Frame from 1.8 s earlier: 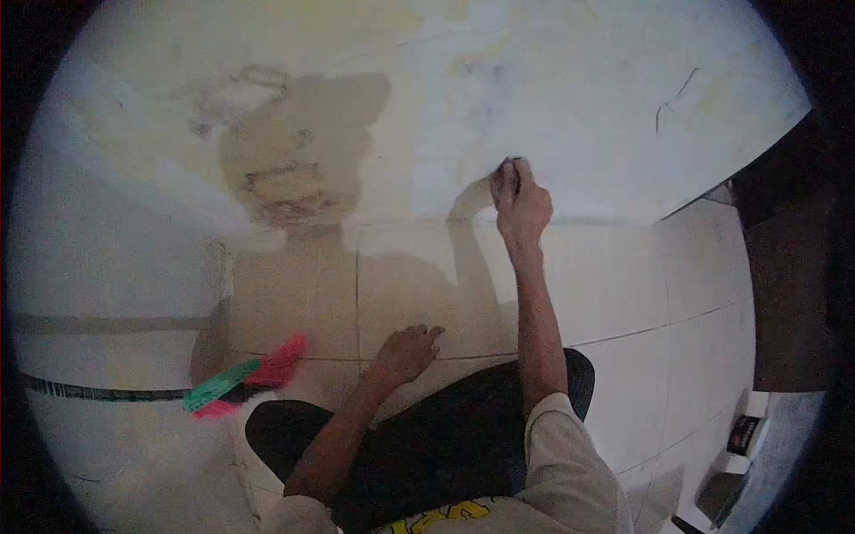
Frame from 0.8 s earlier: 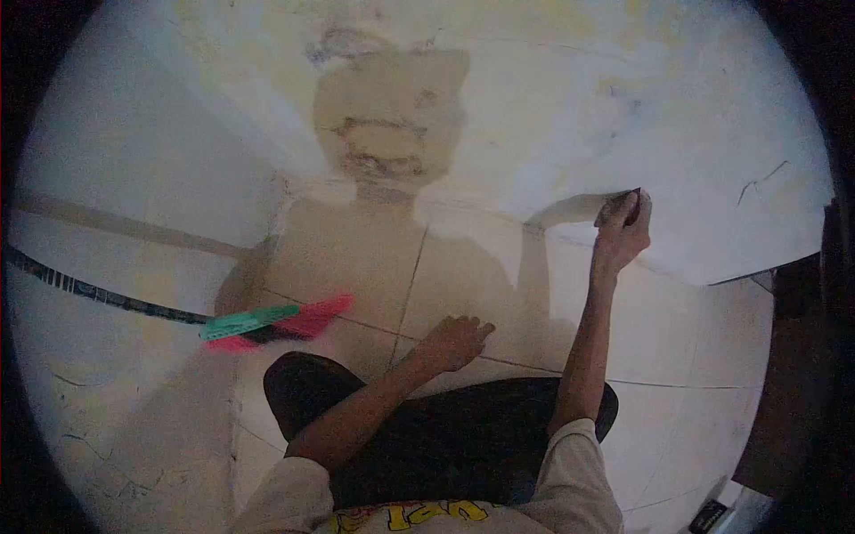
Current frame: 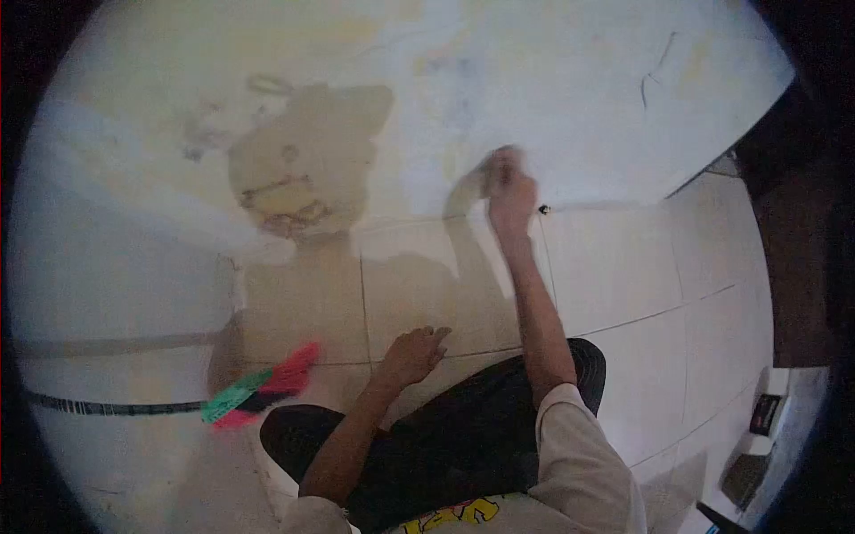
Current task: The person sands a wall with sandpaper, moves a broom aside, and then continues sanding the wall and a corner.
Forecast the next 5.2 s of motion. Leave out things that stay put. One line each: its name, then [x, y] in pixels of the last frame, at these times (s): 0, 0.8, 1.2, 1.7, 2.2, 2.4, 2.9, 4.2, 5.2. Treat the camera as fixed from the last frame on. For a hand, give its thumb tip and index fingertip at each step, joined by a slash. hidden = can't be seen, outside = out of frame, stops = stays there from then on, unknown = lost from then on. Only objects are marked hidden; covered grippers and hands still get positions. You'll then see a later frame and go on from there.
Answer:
folded brown sandpaper: [498, 171] [525, 168] [428, 201] [431, 297] [437, 279] [448, 275] [404, 230] [414, 285] [568, 154]
left hand: [441, 349]/[442, 329] [443, 348]/[444, 327] [435, 321]/[427, 293] [428, 305]/[420, 275] [435, 303]/[403, 266] [466, 307]/[456, 266] [407, 248]/[413, 221] [406, 274]/[412, 272] [419, 260]/[418, 256]
right hand: [492, 157]/[495, 159] [515, 155]/[517, 156] [426, 197]/[431, 190] [426, 284]/[438, 287] [453, 269]/[467, 246] [456, 271]/[468, 245] [488, 240]/[494, 226] [338, 407]/[338, 357] [570, 139]/[580, 146]

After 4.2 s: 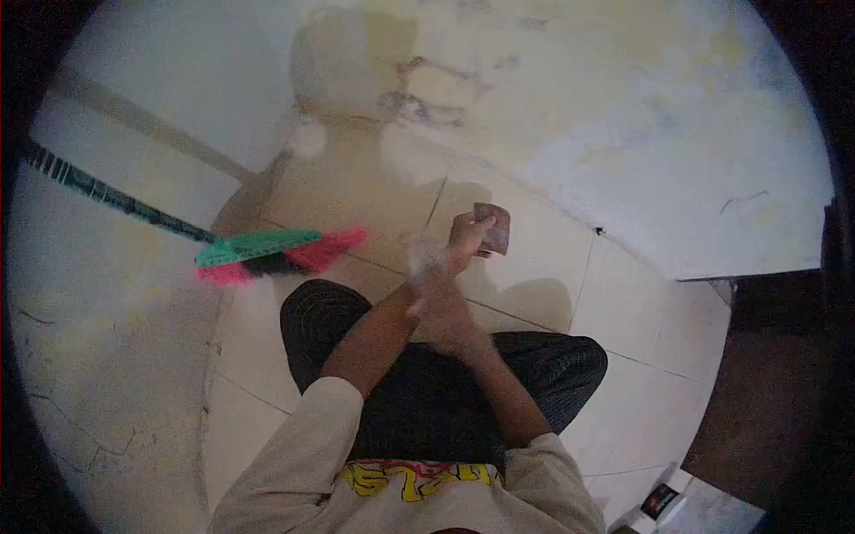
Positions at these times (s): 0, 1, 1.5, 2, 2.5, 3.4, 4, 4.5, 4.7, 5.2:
folded brown sandpaper: [492, 228] [668, 207] [644, 194] [623, 186] [634, 195] [598, 180] [596, 177] [659, 212] [597, 178] [653, 209]
left hand: [495, 216]/[491, 217] [521, 210]/[515, 207] [514, 227]/[512, 221] [517, 243]/[519, 232] [513, 239]/[512, 228] [511, 258]/[513, 246] stops
right hand: [398, 307]/[411, 256] [678, 200]/[675, 207] [647, 184]/[650, 179] [622, 176]/[622, 176] [651, 185]/[643, 183] [594, 179]/[600, 170] [595, 178]/[597, 168] [676, 204]/[670, 203] [596, 173]/[597, 169] [665, 199]/[661, 200]

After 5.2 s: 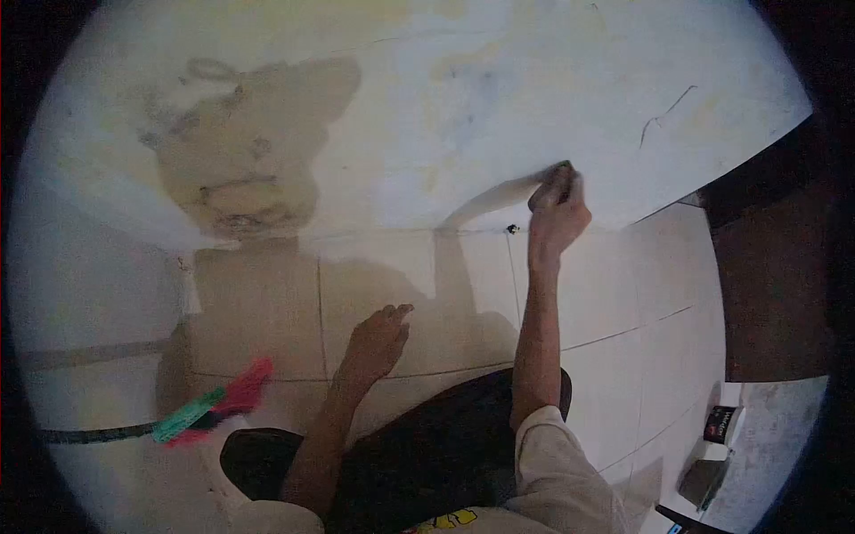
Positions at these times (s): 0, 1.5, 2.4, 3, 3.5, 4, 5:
folded brown sandpaper: [550, 187] [599, 206] [522, 191] [484, 193] [480, 194] [549, 195] [546, 186]
left hand: [405, 323]/[406, 307] [402, 324]/[402, 307] [402, 317]/[403, 299] [404, 317]/[403, 299] [408, 322]/[409, 305] [406, 320]/[407, 303] [385, 317]/[386, 300]
right hand: [560, 167]/[557, 169] [615, 185]/[602, 188] [530, 168]/[529, 174] [479, 181]/[482, 170] [470, 180]/[468, 174] [570, 173]/[562, 177] [565, 175]/[566, 175]

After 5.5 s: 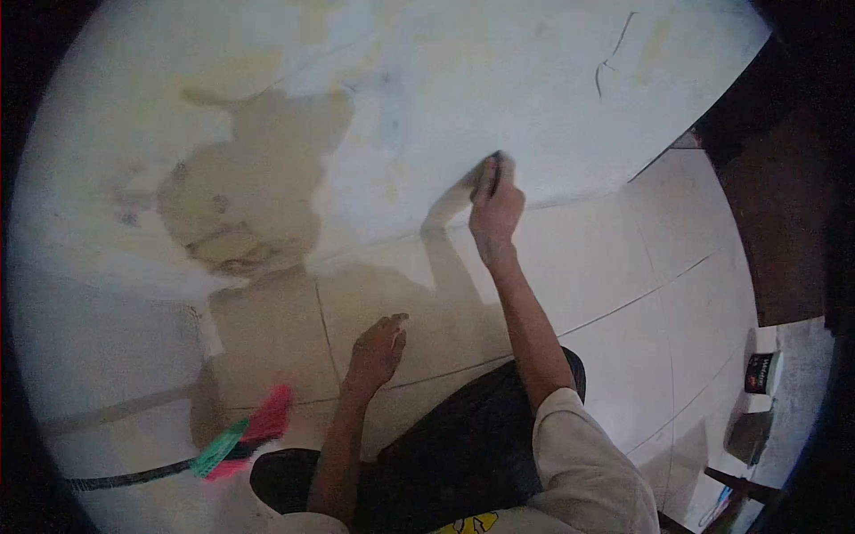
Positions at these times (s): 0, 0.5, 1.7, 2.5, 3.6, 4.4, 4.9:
folded brown sandpaper: [490, 175] [543, 166] [510, 163] [474, 181] [460, 186] [482, 181] [465, 189]
right hand: [484, 162]/[492, 160] [552, 146]/[545, 149] [513, 149]/[515, 148] [470, 167]/[475, 168] [456, 176]/[460, 168] [482, 165]/[479, 173] [477, 161]/[470, 169]

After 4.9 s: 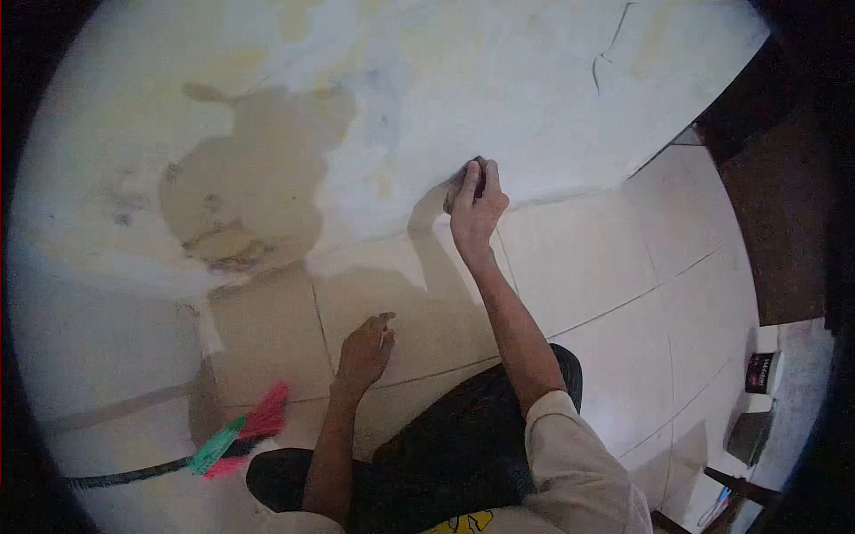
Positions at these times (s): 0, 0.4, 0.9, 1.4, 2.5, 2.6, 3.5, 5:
folded brown sandpaper: [465, 184] [534, 172] [485, 176] [492, 179] [521, 172] [494, 180] [502, 183] [473, 191]
right hand: [477, 156]/[470, 164] [554, 151]/[542, 157] [511, 149]/[499, 158] [507, 152]/[493, 164] [542, 148]/[526, 160] [515, 155]/[504, 165] [518, 162]/[503, 173] [500, 165]/[486, 176]

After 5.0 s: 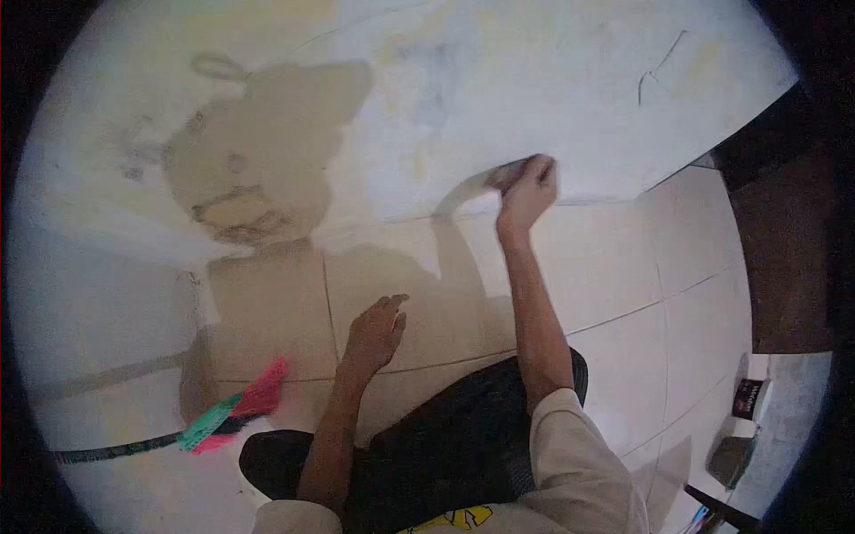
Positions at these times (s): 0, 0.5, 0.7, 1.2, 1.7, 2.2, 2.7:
folded brown sandpaper: [516, 174] [509, 174] [558, 173] [553, 170] [532, 170] [487, 179] [491, 178]
right hand: [545, 152]/[529, 161] [540, 154]/[523, 163] [577, 155]/[563, 161] [575, 151]/[560, 160] [558, 149]/[541, 162] [524, 152]/[509, 167] [520, 151]/[505, 166]

